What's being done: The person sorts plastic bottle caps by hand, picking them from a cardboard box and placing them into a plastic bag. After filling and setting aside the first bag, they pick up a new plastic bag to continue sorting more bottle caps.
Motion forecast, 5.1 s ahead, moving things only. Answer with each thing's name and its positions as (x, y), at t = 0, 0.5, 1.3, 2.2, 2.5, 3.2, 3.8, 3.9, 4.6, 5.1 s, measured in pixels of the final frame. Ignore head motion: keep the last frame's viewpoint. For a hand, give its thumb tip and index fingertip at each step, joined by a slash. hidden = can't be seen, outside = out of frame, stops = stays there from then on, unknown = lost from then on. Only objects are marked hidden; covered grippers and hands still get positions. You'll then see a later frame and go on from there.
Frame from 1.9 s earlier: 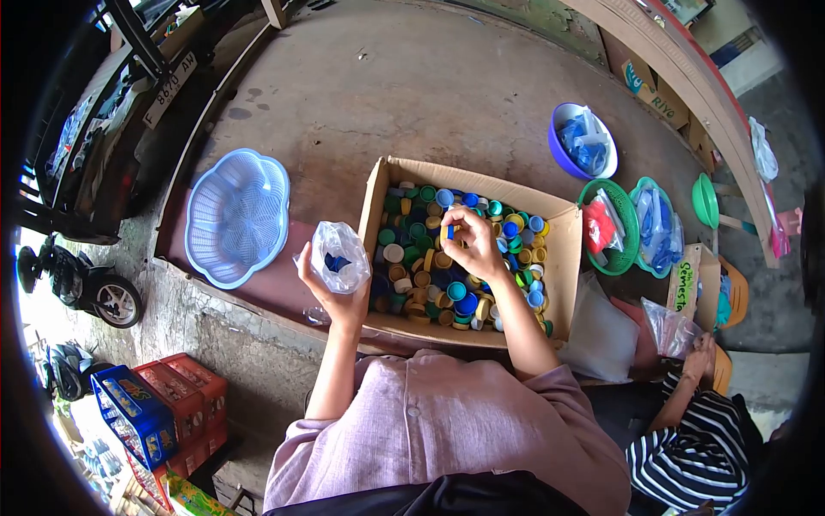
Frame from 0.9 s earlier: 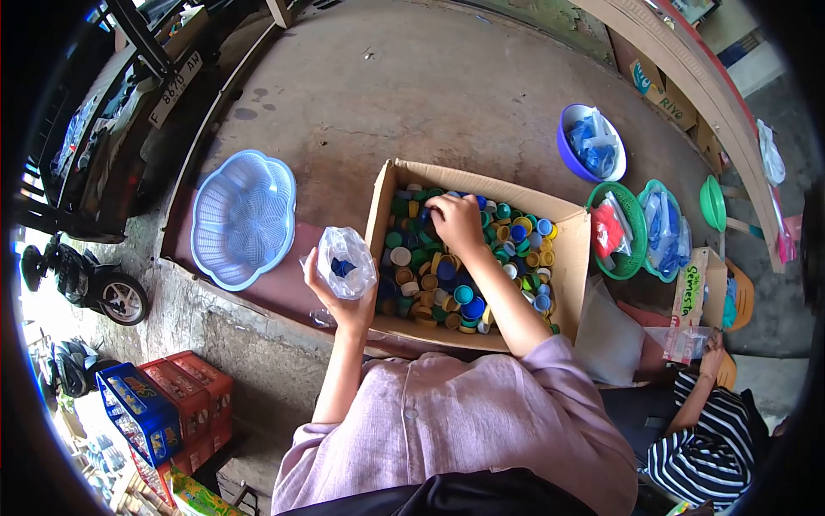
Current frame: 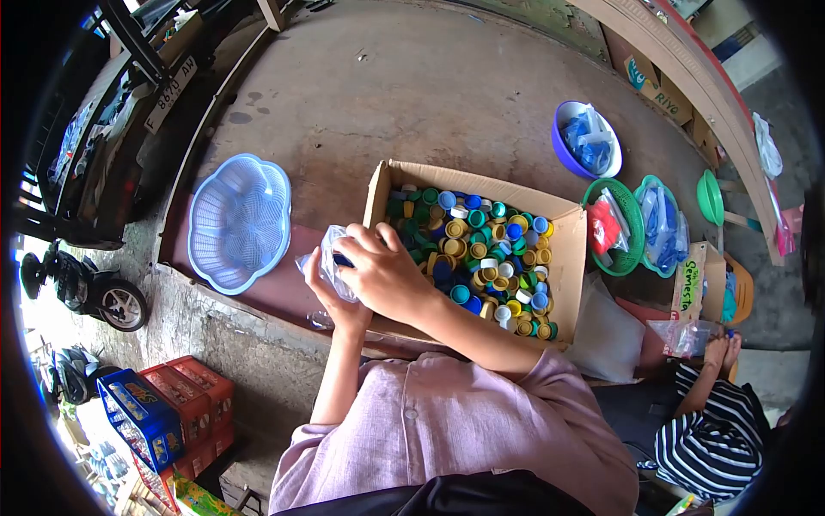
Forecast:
right hand: (350, 274)/(344, 262) (493, 249)/(501, 235) (495, 258)/(496, 245) (476, 269)/(465, 249) (499, 273)/(507, 254) (490, 250)/(501, 230) (442, 306)/(426, 278) (450, 298)/(435, 265) (445, 289)/(453, 268) (447, 287)/(447, 261)

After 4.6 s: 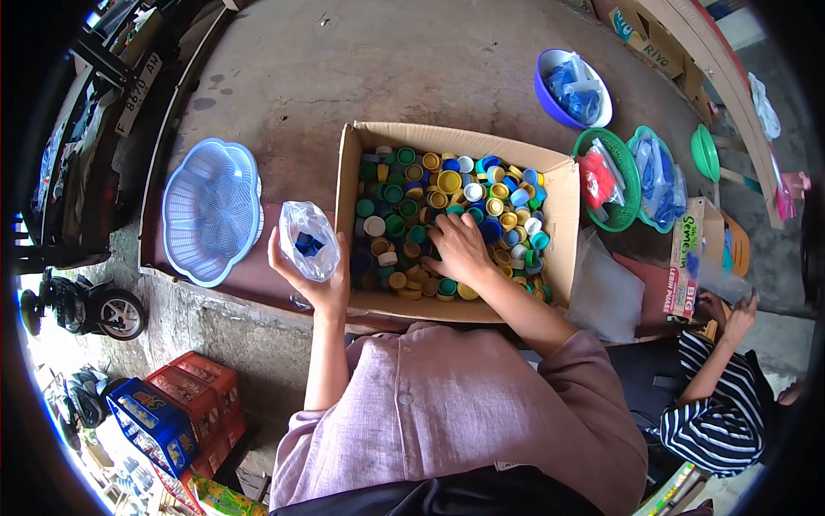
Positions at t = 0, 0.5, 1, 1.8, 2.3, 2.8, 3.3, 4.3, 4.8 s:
light blue bottle cap: hidden (425, 240) (343, 232) hidden hidden hidden hidden hidden hidden
blue bottle cap: hidden hidden hidden hidden hidden hidden (423, 232) (312, 246) (312, 247)
right hand: (429, 255)/(436, 231) (430, 253)/(428, 225) (356, 247)/(347, 209) (399, 255)/(388, 229) (426, 200)/(429, 190) (383, 241)/(370, 229) (418, 241)/(403, 208) (411, 215)/(406, 191) (452, 180)/(459, 161)

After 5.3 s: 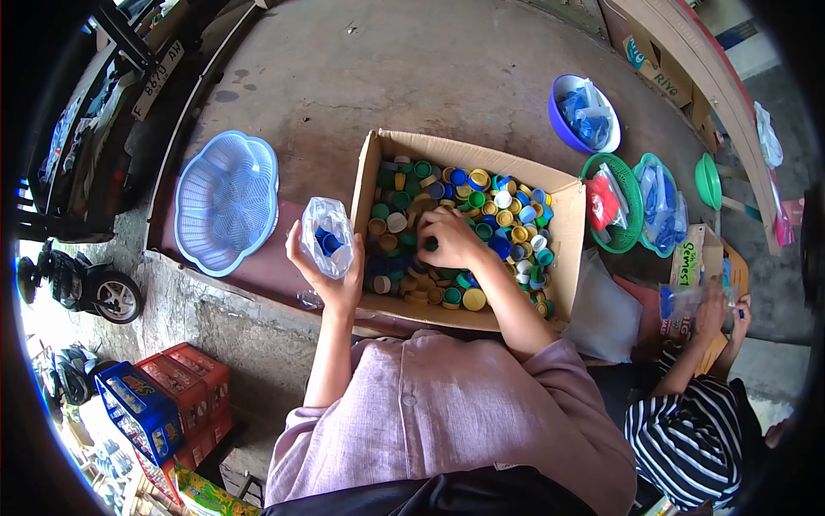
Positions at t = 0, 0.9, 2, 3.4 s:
right hand: (420, 246)/(424, 238) (435, 246)/(441, 240) (429, 216)/(427, 206) (399, 194)/(400, 180)

